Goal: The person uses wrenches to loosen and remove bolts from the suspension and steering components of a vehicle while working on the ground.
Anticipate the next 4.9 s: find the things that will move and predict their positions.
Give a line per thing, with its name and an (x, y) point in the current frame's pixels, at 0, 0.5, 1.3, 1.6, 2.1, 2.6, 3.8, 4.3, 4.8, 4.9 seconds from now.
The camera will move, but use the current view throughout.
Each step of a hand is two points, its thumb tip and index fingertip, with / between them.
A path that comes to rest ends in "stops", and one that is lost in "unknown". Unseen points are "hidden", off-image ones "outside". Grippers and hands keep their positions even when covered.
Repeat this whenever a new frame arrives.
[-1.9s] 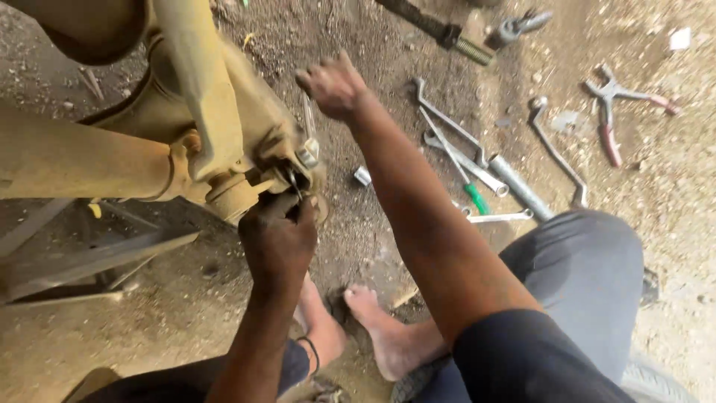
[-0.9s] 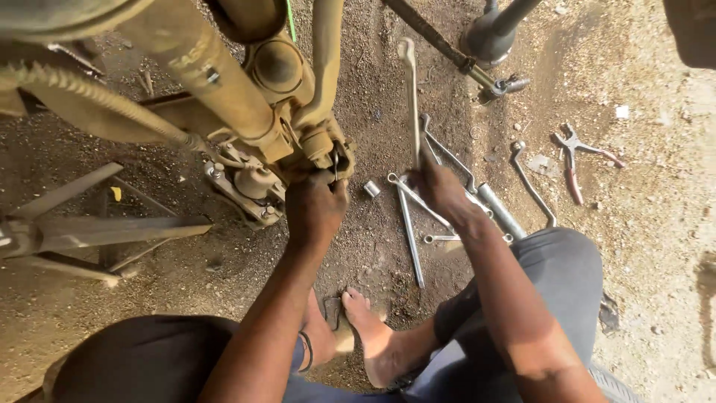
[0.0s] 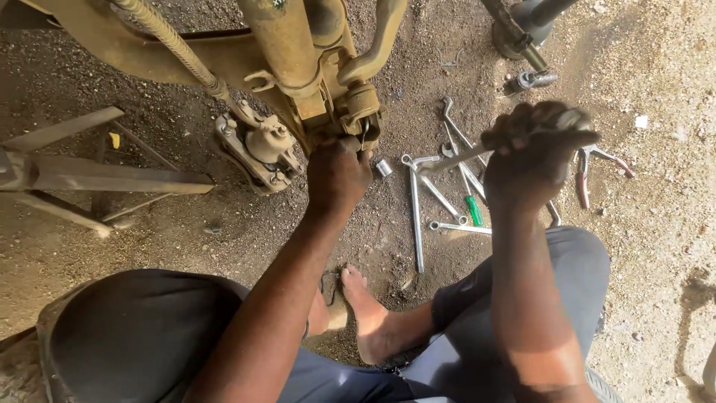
long offset ring wrench: (492, 146) (433, 71) (435, 146) (412, 171) (358, 99) (359, 115) (502, 143) (453, 96) (399, 63) (399, 65)
right hand: (599, 130)/(541, 132) (540, 5)/(471, 35) (563, 186)/(485, 199) (470, 260)/(442, 251) (368, 100)/(366, 102) (358, 96)/(350, 96) (490, 133)/(481, 142) (448, 92)/(435, 91) (425, 5)/(407, 19) (415, 8)/(403, 23)

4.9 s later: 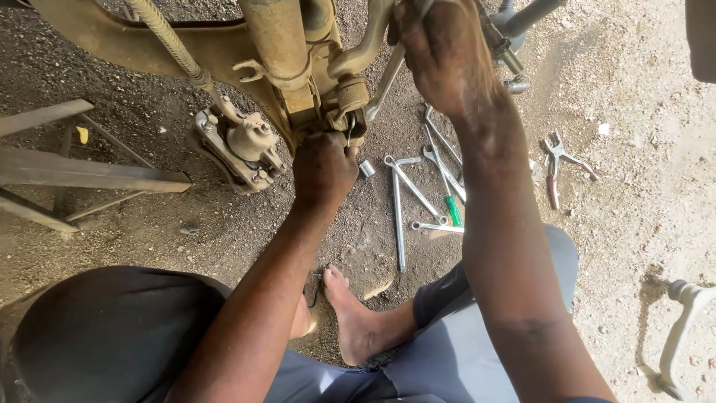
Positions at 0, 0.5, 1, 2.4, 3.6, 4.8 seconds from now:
long offset ring wrench: (395, 60) (414, 178) (395, 173) (354, 85) (450, 171) hidden
right hand: (414, 3)/(399, 18) (415, 201)/(412, 201) (407, 217)/(402, 208) (331, 42)/(318, 30) (463, 170)/(455, 173) unknown

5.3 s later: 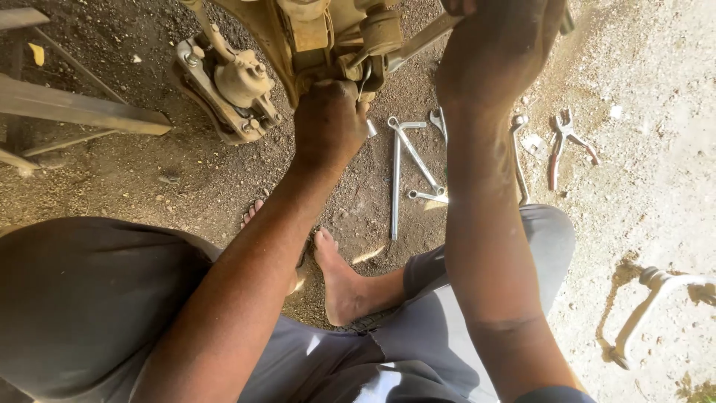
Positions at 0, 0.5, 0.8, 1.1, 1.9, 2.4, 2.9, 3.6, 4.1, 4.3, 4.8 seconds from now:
long offset ring wrench: (439, 27) (432, 138) (397, 108) (386, 57) (398, 34) (396, 33) (400, 25) (421, 47) (406, 150) stops
left hand: (364, 102)/(354, 99) (363, 102)/(355, 101) (362, 102)/(352, 101) (357, 104)/(348, 104) (358, 103)/(348, 105) (357, 103)/(347, 102) (361, 105)/(352, 105) (360, 102)/(350, 101) (350, 97)/(346, 95) (348, 96)/(346, 93) (344, 95)/(345, 94)
right hand: outside (463, 219)/(440, 206) (399, 158)/(401, 150) (359, 35)/(367, 19) (377, 0)/(376, 1) outside outside/(393, 1) (417, 36)/(421, 31) (412, 110)/(409, 69) (412, 101)/(404, 64) (407, 88)/(390, 64)

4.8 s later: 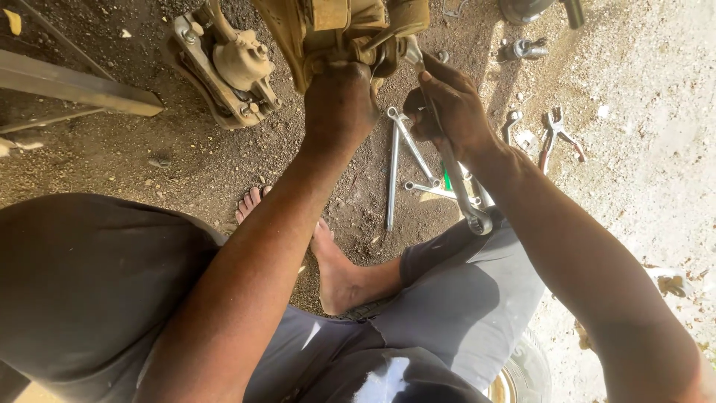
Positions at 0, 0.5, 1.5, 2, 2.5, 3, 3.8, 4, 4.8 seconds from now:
long offset ring wrench: (443, 134) (404, 67) (362, 187) stops
left hand: (360, 79)/(361, 78) (377, 86)/(368, 81) (373, 82)/(361, 78) (372, 85)/(363, 84) (373, 83)/(364, 80) (368, 82)/(359, 80) (360, 82)/(353, 77) (361, 81)/(354, 75) (360, 81)/(348, 58)
right hand: (429, 75)/(411, 49) (397, 56)/(393, 47) (388, 125)/(379, 112) (408, 36)/(399, 55) (404, 34)/(380, 51) (404, 32)/(393, 57) (395, 44)/(394, 40) (388, 58)/(391, 50) (402, 64)/(401, 39)

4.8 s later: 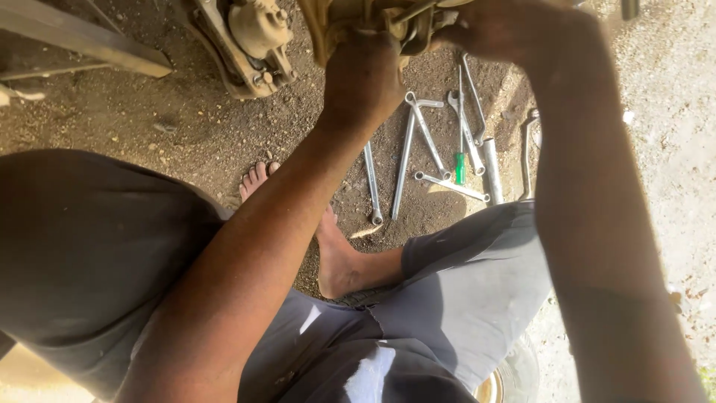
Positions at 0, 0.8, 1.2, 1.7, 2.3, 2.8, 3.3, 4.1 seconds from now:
slim steel wrench: (406, 39) (406, 35) (403, 37) (403, 35) (403, 34) (388, 41) (392, 66) (449, 82)
suspension bolt: hidden (440, 16) (444, 19) (450, 18) (450, 10) outside stops
left hand: (386, 58)/(376, 31) (386, 60)/(381, 52) (386, 58)/(380, 50) (387, 59)/(381, 51) (390, 58)/(388, 52) (396, 58)/(381, 51) (366, 13)/outside (368, 7)/outside
right hand: (434, 42)/(436, 14) (445, 5)/(429, 24) (439, 6)/outside (449, 5)/(435, 1) outside/(434, 8) (362, 131)/(366, 101) (395, 109)/(386, 93) (479, 110)/(457, 111)

